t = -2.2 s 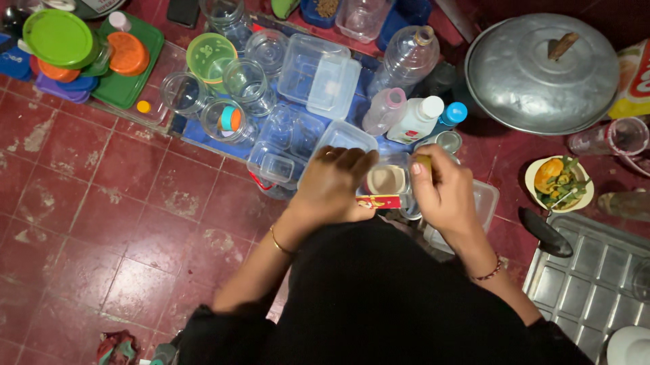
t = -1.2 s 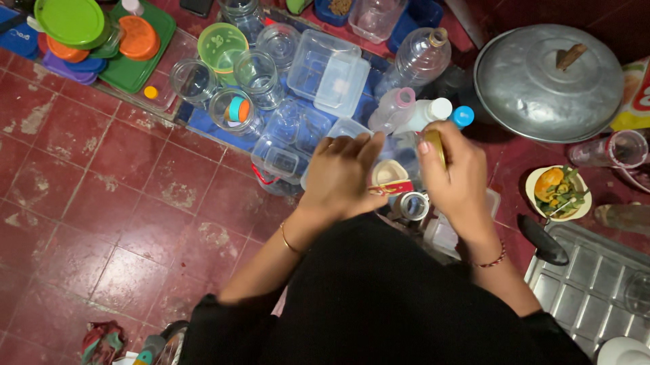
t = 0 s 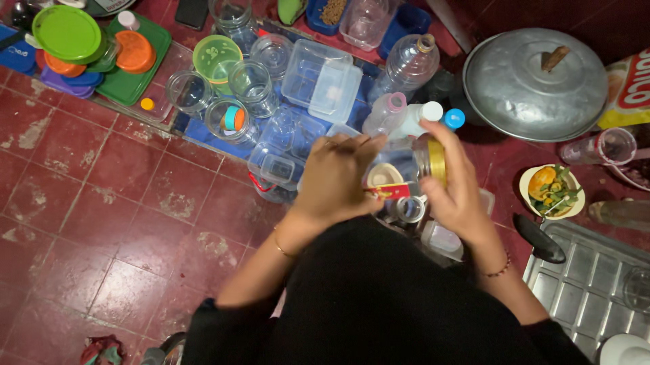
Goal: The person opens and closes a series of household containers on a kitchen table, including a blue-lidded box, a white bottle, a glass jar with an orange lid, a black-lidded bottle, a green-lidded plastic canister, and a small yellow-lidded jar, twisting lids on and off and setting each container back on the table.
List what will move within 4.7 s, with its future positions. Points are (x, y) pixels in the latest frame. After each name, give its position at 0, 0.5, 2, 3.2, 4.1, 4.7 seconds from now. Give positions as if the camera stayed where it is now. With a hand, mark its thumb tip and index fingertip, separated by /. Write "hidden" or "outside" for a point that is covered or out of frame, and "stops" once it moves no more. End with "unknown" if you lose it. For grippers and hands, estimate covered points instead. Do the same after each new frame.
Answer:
clear jar with red label: (391, 172) (387, 189) (374, 187) (378, 173) (364, 180) (355, 172)
yellow jar lid: (437, 165) (437, 184) (413, 189) (421, 171) (405, 184) (396, 166)
left hand: (383, 197)/(384, 139) (377, 223)/(385, 159) (360, 211)/(368, 153) (374, 197)/(375, 144) (354, 200)/(361, 146) (346, 196)/(351, 142)
right hand: (424, 174)/(427, 130) (423, 192)/(421, 148) (415, 208)/(405, 168) (402, 191)/(407, 154) (397, 203)/(393, 162) (393, 190)/(388, 144)

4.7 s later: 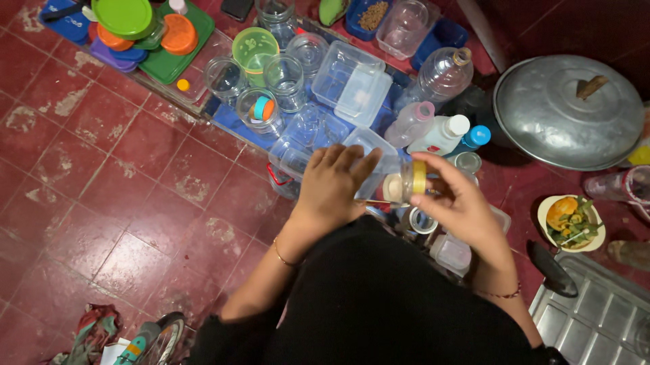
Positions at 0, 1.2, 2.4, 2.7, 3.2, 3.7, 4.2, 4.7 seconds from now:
clear jar with red label: (378, 178) (299, 251) outside outside outside outside outside (348, 310)
yellow jar lid: (418, 178) (331, 223) outside outside outside outside outside (389, 301)
left hand: (365, 201)/(379, 149) (310, 273)/(268, 243) outside outside outside outside outside (334, 336)/(340, 298)
right hand: (413, 201)/(413, 156) (327, 227)/(304, 215) outside outside outside outside outside (378, 321)/(377, 286)

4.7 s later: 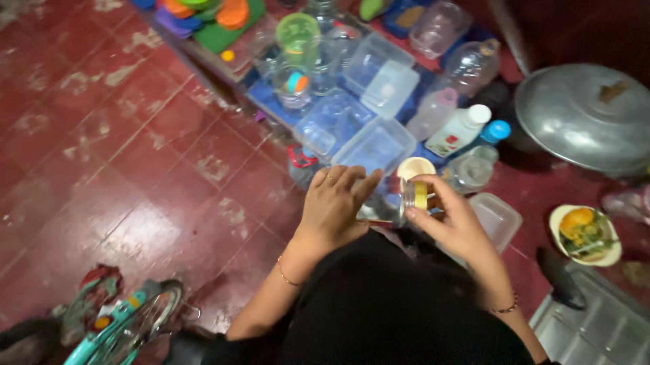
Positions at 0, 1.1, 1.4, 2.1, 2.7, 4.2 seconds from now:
clear jar with red label: (382, 198) (427, 156) (430, 151) (439, 161) (460, 156) (442, 168)
yellow jar lid: (420, 197) (462, 170) (465, 163) (473, 171) (500, 158) (452, 159)
left hand: (366, 219)/(379, 174) (402, 166)/(441, 131) (405, 166)/(443, 127) (417, 183)/(448, 140) (438, 183)/(472, 137) (396, 188)/(410, 146)
right hand: (408, 214)/(411, 184) (451, 188)/(466, 155) (451, 180)/(466, 146) (462, 194)/(471, 156) (479, 166)/(502, 143) (441, 168)/(456, 146)

